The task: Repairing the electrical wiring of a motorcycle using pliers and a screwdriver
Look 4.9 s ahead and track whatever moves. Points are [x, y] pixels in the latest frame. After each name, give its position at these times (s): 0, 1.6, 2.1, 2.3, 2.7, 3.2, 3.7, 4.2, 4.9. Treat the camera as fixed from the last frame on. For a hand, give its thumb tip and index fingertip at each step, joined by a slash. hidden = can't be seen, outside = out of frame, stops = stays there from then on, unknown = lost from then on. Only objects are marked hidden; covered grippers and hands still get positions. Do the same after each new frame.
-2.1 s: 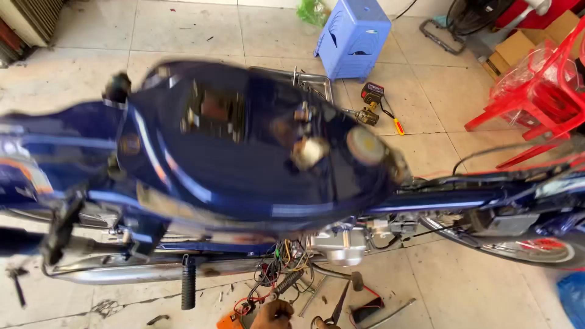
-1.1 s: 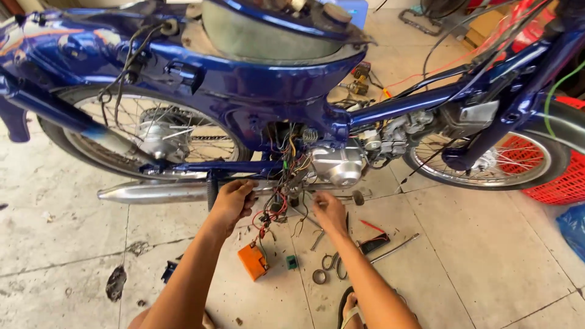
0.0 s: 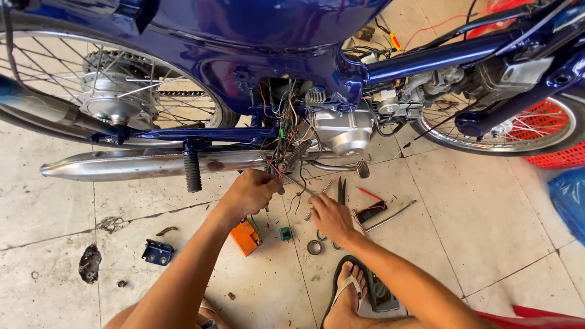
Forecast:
large metal scissors: [341, 197] hidden hidden hidden [374, 195] [369, 188] [358, 185] [358, 185] [356, 179]
black-sleeved motorcycle wire bundle: [274, 175] [308, 179] [317, 166] [318, 168] [322, 172] stops
left hand: [278, 182]/[280, 192] [326, 174]/[336, 175] [335, 166]/[336, 165] [337, 170]/[341, 170] [344, 175]/[348, 175] [339, 177]/[348, 173] [339, 176]/[347, 172] [338, 176]/[346, 173] [342, 171]/[349, 170]

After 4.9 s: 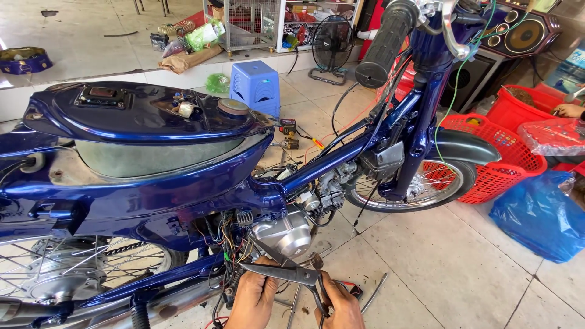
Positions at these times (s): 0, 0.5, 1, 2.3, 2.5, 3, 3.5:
large metal scissors: [304, 275] [311, 273] [313, 275] [306, 289] [300, 296] [293, 303] [297, 298]
left hand: [277, 275]/[283, 273] [279, 276]/[285, 272] [284, 279]/[283, 275] [295, 298]/[283, 288] [296, 294]/[285, 288] [296, 296]/[265, 304] [292, 300]/[285, 297]
right hand: [321, 311]/[320, 272] [328, 307]/[323, 266] [330, 312]/[326, 267] [329, 324]/[313, 294] outside/[306, 301] outside/[299, 312] [323, 328]/[311, 297]

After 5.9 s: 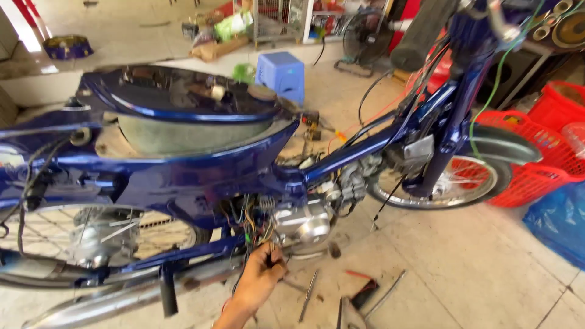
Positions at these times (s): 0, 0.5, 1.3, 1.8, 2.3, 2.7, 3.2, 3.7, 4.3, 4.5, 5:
small green plastic connector block: hidden outside [331, 243] [303, 252] [307, 252] [311, 252] [314, 246] [317, 250] [351, 229] [351, 240] [344, 244]
black-sleeved motorcycle wire bundle: [270, 260] [265, 265] [280, 256] [270, 253] [279, 256] [283, 258] [284, 256] [286, 256] [267, 258] [268, 254] [277, 256]
left hand: [282, 270]/[277, 263] [280, 275]/[273, 271] [278, 243]/[288, 241] [265, 248]/[275, 234] [281, 249]/[289, 248] [281, 249]/[285, 240] [284, 250]/[290, 244] [288, 264]/[290, 242] [286, 257]/[291, 260] [285, 250]/[291, 254] [296, 258]/[301, 255]

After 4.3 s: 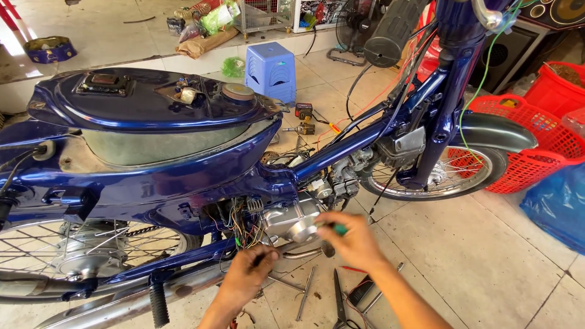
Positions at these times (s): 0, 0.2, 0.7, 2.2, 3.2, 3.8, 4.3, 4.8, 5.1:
large metal scissors: [341, 313] [341, 313] [341, 313] [341, 313] [344, 321] [332, 300] [316, 270] [314, 259] [312, 259]
small green plastic connector block: [339, 229] [340, 240] [332, 246] [325, 251] [298, 324] [298, 324] hidden hidden hidden
black-sleeved motorcycle wire bundle: [259, 260] [259, 256] [268, 258] [285, 257] [263, 253] [260, 247] [262, 249] stops
left hand: [277, 258]/[283, 261] [276, 251]/[282, 255] [287, 259]/[293, 255] [287, 265]/[293, 262] [272, 254]/[274, 252] [272, 247]/[274, 242] [277, 247]/[276, 246] [276, 254]/[279, 246] [276, 252]/[280, 246]
right hand: [314, 237]/[309, 228] [317, 243]/[315, 233] [306, 250]/[302, 238] [304, 262]/[301, 253] outside unknown

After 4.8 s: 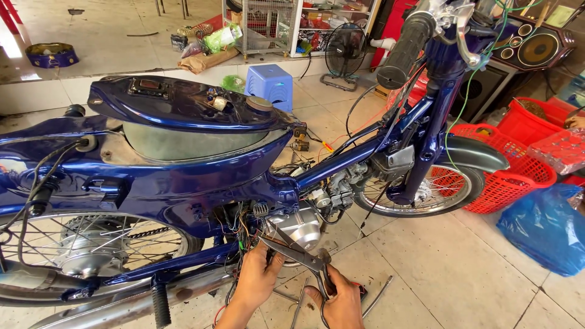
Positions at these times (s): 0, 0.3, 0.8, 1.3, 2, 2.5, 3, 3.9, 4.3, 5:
large metal scissors: [314, 263] [314, 263] [315, 257] [311, 257] [310, 259] [305, 271] [300, 267] [308, 268] [297, 274] [304, 271]
left hand: [280, 257]/[283, 250] [280, 255]/[284, 250] [282, 252]/[284, 250] [280, 252]/[285, 250] [277, 250]/[285, 250] [282, 251]/[282, 261] [280, 253]/[281, 262] [280, 252]/[287, 258] [294, 262]/[271, 267] [299, 266]/[270, 264]
right hand: [306, 291]/[322, 268] [309, 289]/[320, 269] [325, 288]/[327, 256] [320, 287]/[323, 254] [320, 288]/[321, 258] [316, 308]/[303, 292] [323, 314]/[299, 298] [312, 300]/[308, 277] [307, 313]/[296, 291] [308, 308]/[310, 294]

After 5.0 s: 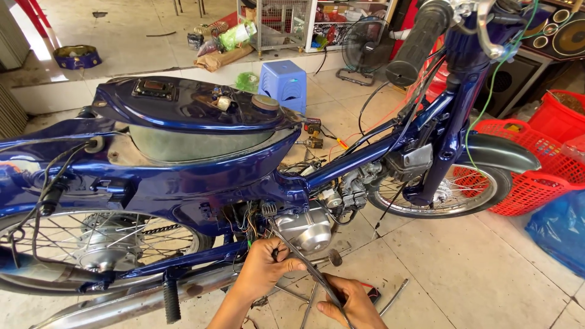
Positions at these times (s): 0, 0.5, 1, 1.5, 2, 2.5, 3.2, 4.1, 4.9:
large metal scissors: [313, 271] [304, 268] [328, 256] [325, 257] [325, 257] [323, 257] [323, 258] [324, 257] [313, 282]
left hand: [306, 265]/[277, 262] [303, 259]/[271, 264] [298, 243]/[283, 243] [289, 241]/[293, 242] [291, 244]/[298, 241] [292, 249]/[296, 253] [295, 251]/[301, 253] [296, 248]/[302, 251] [289, 252]/[293, 261]
right hand: [316, 308]/[318, 293] [312, 315]/[306, 293] [316, 291]/[319, 269] [315, 289]/[332, 261] [320, 287]/[336, 259] [336, 293]/[336, 257] [336, 292]/[340, 258] [336, 292]/[338, 255] [333, 319]/[305, 305]

